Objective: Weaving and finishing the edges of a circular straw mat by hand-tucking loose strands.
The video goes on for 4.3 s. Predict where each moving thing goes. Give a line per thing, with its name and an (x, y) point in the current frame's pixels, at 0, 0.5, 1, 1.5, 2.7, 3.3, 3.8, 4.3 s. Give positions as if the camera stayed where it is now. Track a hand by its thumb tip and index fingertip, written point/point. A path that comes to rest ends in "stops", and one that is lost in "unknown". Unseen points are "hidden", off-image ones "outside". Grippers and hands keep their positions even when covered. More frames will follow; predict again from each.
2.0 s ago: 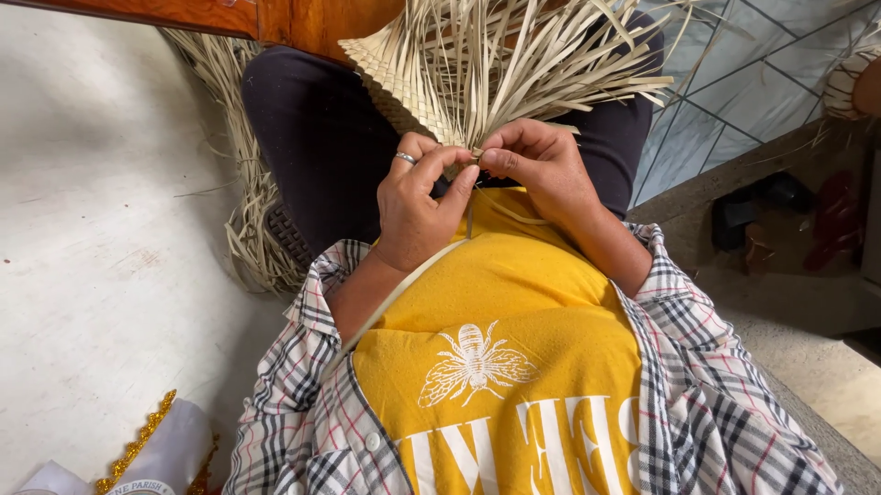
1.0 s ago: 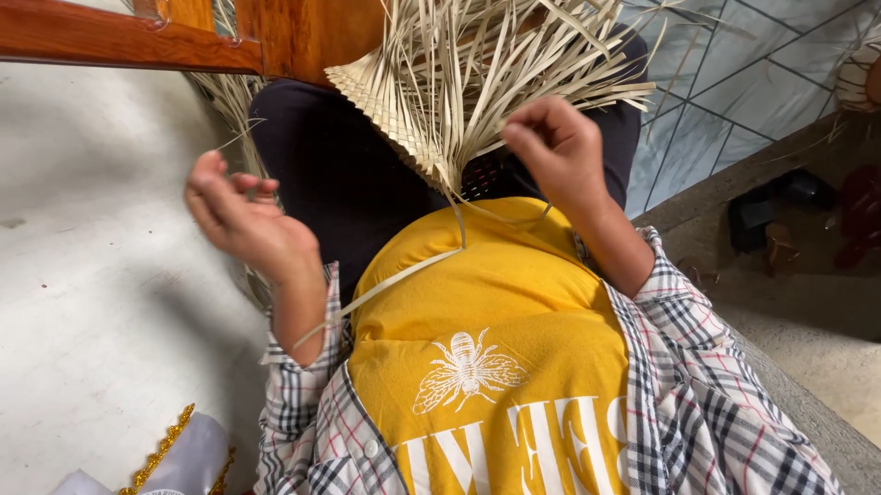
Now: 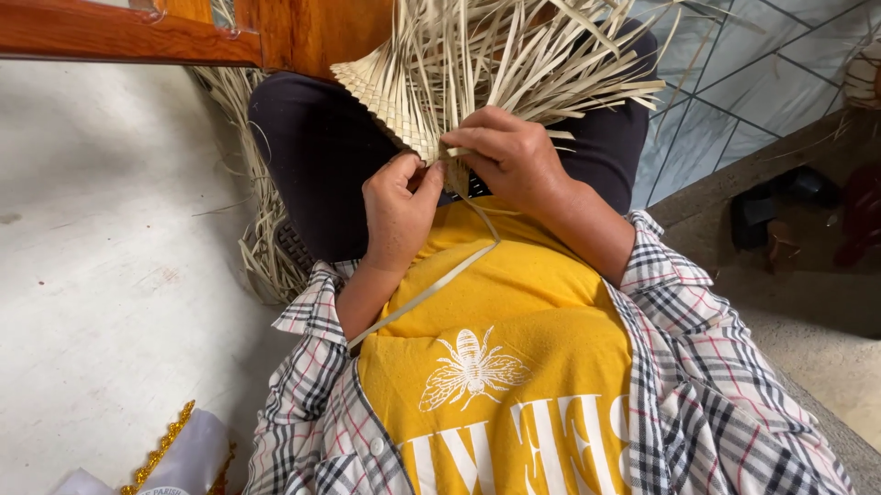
left hand: (441, 165)/(431, 181) (442, 166)/(430, 186) (446, 165)/(435, 188) (452, 164)/(437, 196) (448, 155)/(447, 184) (463, 170)/(449, 198) (481, 176)/(470, 185) (480, 172)/(479, 173)
right hand: (460, 143)/(450, 140) (550, 52)/(552, 37) (462, 153)/(459, 155) (490, 144)/(489, 138) (487, 153)/(483, 152) (480, 161)/(480, 160) (483, 157)/(489, 162) (485, 158)/(496, 164)

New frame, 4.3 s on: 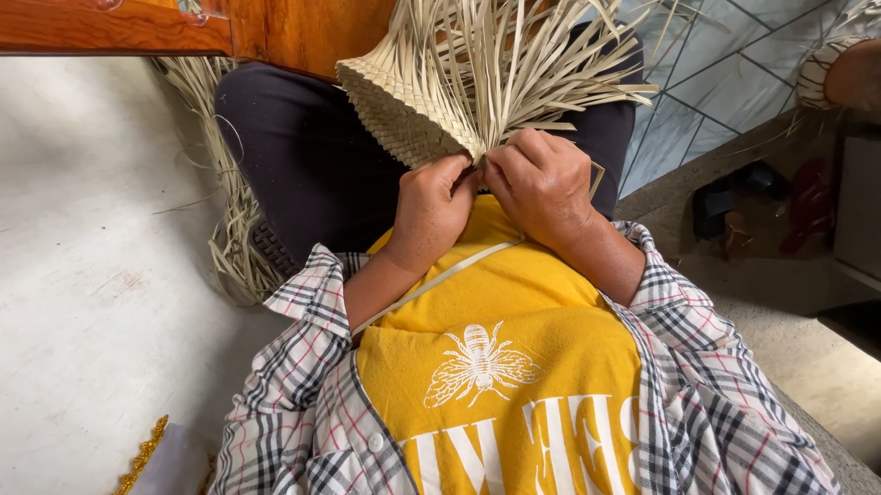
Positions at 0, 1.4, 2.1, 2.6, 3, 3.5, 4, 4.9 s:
left hand: (482, 166)/(480, 167) (484, 169)/(480, 170) (478, 167)/(480, 159) (477, 164)/(479, 156) (474, 164)/(477, 156) (470, 157)/(461, 179) (465, 156)/(448, 195) (470, 166)/(441, 205)
right hand: (488, 151)/(498, 158) (499, 154)/(498, 153) (497, 151)/(497, 149) (493, 150)/(493, 149) (494, 146)/(492, 145) (478, 160)/(483, 159) (477, 162)/(473, 154) (497, 176)/(473, 152)

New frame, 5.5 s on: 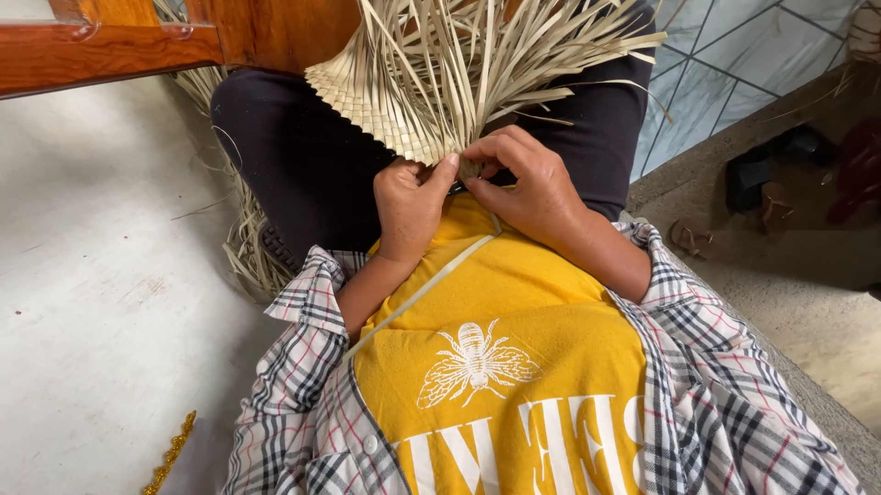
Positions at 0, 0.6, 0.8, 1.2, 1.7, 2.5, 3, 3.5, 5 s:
woven straw mat with loose strands: (432, 85) (433, 81) (434, 79) (433, 81) (431, 83) (433, 80) (418, 86) (415, 79) (434, 73)
left hand: (455, 158)/(441, 198) (459, 156)/(456, 178) (452, 156)/(448, 182) (457, 159)/(451, 183) (455, 160)/(458, 181) (454, 159)/(437, 204) (441, 165)/(419, 202) (439, 161)/(425, 208) (464, 167)/(431, 210)
right hand: (468, 181)/(466, 151) (470, 151)/(468, 147) (467, 152)/(468, 150) (470, 154)/(470, 151) (468, 150)/(468, 148) (448, 141)/(454, 139) (414, 74)/(417, 71) unknown

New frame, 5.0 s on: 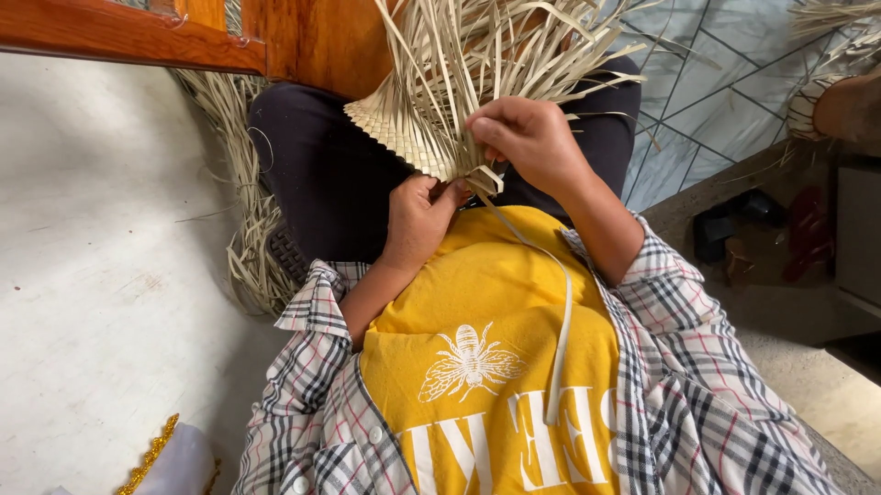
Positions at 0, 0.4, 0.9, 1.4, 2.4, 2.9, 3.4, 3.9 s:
woven straw mat with loose strands: (452, 96) (449, 96) (440, 104) (439, 110) (438, 110) (439, 111) (443, 115) (447, 115)
left hand: (474, 180)/(441, 218) (479, 171)/(446, 210) (462, 187)/(462, 200) (460, 190)/(463, 196) (455, 186)/(452, 215) (458, 191)/(459, 201) (458, 193)/(466, 200) (455, 190)/(468, 209)
right hand: (475, 128)/(472, 126) (452, 157)/(454, 147) (428, 108)/(433, 113) (409, 65)/(420, 71) (388, 44)/(399, 42) (394, 48)/(403, 51) (394, 36)/(404, 40) (372, 35)/(382, 36)

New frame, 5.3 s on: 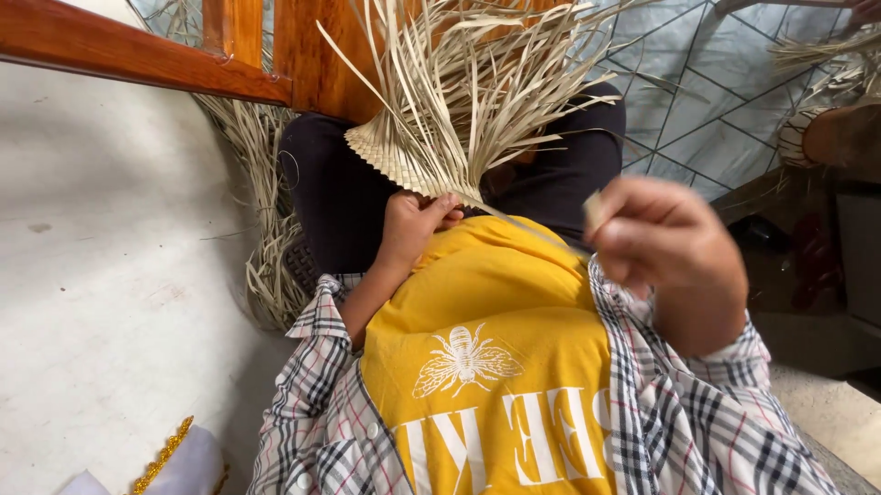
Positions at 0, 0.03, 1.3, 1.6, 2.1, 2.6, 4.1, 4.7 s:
woven straw mat with loose strands: (449, 117) (450, 117) (456, 118) (449, 121) (440, 124) (439, 130) (434, 138) (437, 138)
left hand: (454, 200)/(455, 214) (454, 200)/(454, 219) (508, 233)/(515, 230) (506, 243)/(505, 240) (478, 248)/(479, 250) (457, 228)/(445, 242) (465, 209)/(438, 236) (465, 211)/(449, 232)
right hand: (606, 230)/(595, 227) (592, 244)/(579, 243) (527, 234)/(522, 239) (517, 239)/(515, 236) (494, 259)/(491, 253) (489, 210)/(494, 211) (456, 197)/(462, 195) (465, 197)/(467, 194)

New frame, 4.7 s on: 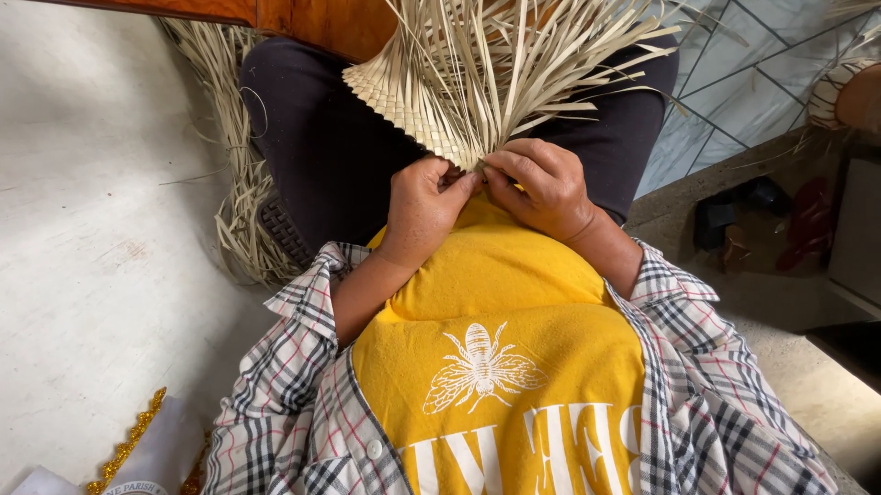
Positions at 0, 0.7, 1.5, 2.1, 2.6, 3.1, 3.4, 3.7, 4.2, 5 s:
woven straw mat with loose strands: (460, 83) (459, 86) (468, 84) (469, 84) (469, 77) (478, 71) stops
left hand: (482, 177)/(461, 200) (479, 174)/(468, 195) (475, 167)/(453, 206) (481, 169)/(455, 211) (468, 150)/(465, 170) (483, 166)/(460, 199) (479, 163)/(463, 192) (482, 169)/(461, 199) (487, 163)/(463, 185) (489, 176)/(458, 206)
right hand: (487, 162)/(490, 158) (495, 166)/(498, 156) (475, 145)/(480, 144) unknown

